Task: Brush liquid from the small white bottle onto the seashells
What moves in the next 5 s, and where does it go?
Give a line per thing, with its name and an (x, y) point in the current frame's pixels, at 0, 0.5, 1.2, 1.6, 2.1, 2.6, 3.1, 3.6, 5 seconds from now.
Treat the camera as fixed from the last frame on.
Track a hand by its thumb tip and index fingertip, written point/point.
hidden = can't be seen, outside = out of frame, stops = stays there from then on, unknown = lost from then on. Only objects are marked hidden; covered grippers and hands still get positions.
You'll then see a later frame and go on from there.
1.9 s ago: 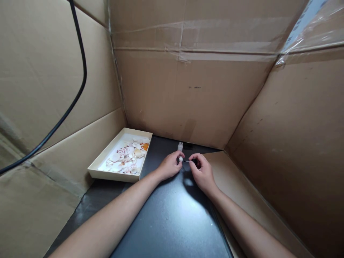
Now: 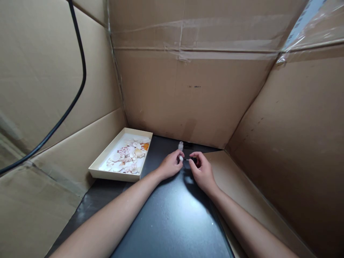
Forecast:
black bottle cap with brush: (193, 161) (192, 160) (193, 160) (192, 160) (192, 159) (193, 159) (193, 159) (191, 159) (185, 135)
right hand: (190, 159)/(190, 157) (189, 160)/(189, 157) (190, 159)/(189, 158) (190, 159)/(188, 158) (190, 159)/(189, 157) (190, 159)/(189, 157) (191, 159)/(191, 157) (188, 160)/(190, 157) (185, 136)/(182, 131)

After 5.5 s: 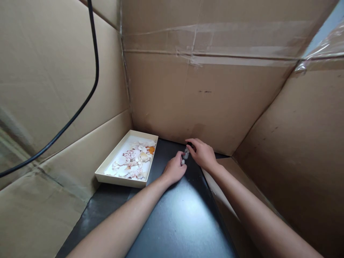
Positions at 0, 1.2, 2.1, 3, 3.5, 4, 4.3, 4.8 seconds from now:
black bottle cap with brush: (190, 144) (197, 137) (202, 163) stops
left hand: (183, 165)/(185, 156) (182, 164)/(185, 154) (186, 166)/(189, 161) stops
right hand: (189, 145)/(185, 141) (196, 139)/(194, 133) (198, 163)/(200, 161) (196, 164)/(197, 163) (195, 165)/(195, 164) (198, 163)/(197, 162) stops

